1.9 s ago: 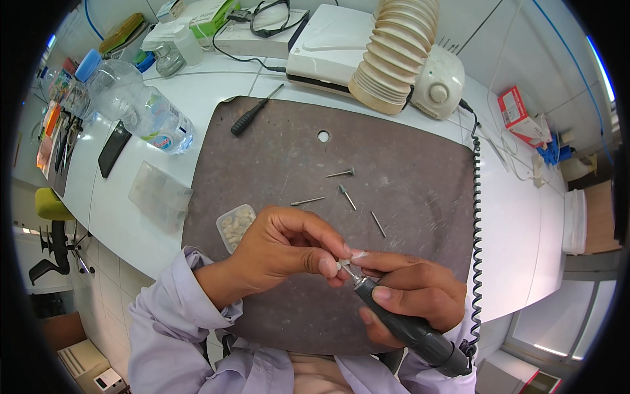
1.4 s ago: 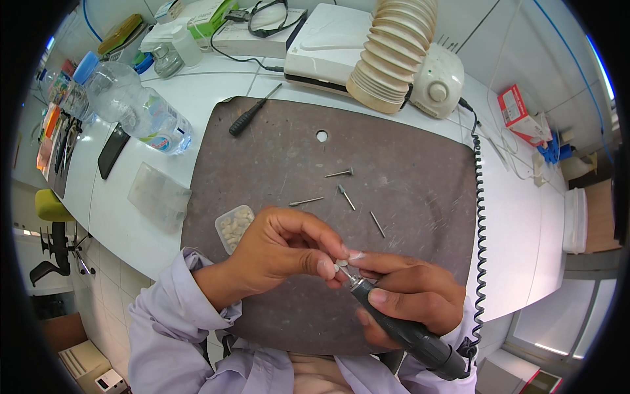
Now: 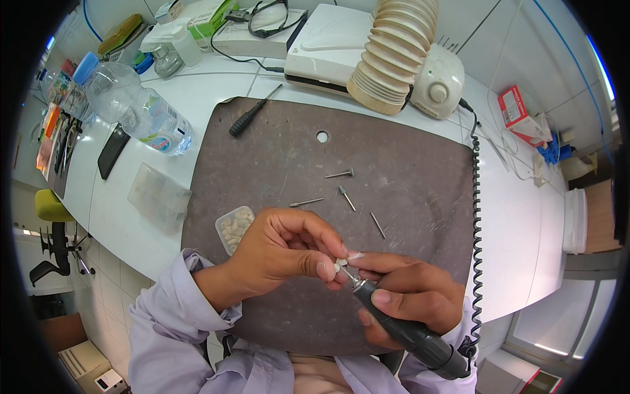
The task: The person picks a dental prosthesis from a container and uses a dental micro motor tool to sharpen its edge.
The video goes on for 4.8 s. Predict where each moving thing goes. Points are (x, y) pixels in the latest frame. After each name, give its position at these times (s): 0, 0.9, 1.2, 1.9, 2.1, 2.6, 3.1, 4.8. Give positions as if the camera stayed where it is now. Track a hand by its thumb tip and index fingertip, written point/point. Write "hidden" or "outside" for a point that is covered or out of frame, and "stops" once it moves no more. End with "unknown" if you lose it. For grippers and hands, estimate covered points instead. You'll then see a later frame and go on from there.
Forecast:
right hand: (358, 307)/(370, 295) (356, 307)/(377, 295) (356, 307)/(377, 296) (356, 320)/(376, 301) (354, 312)/(377, 300) (353, 318)/(367, 299) (353, 313)/(367, 299) (354, 320)/(368, 299)

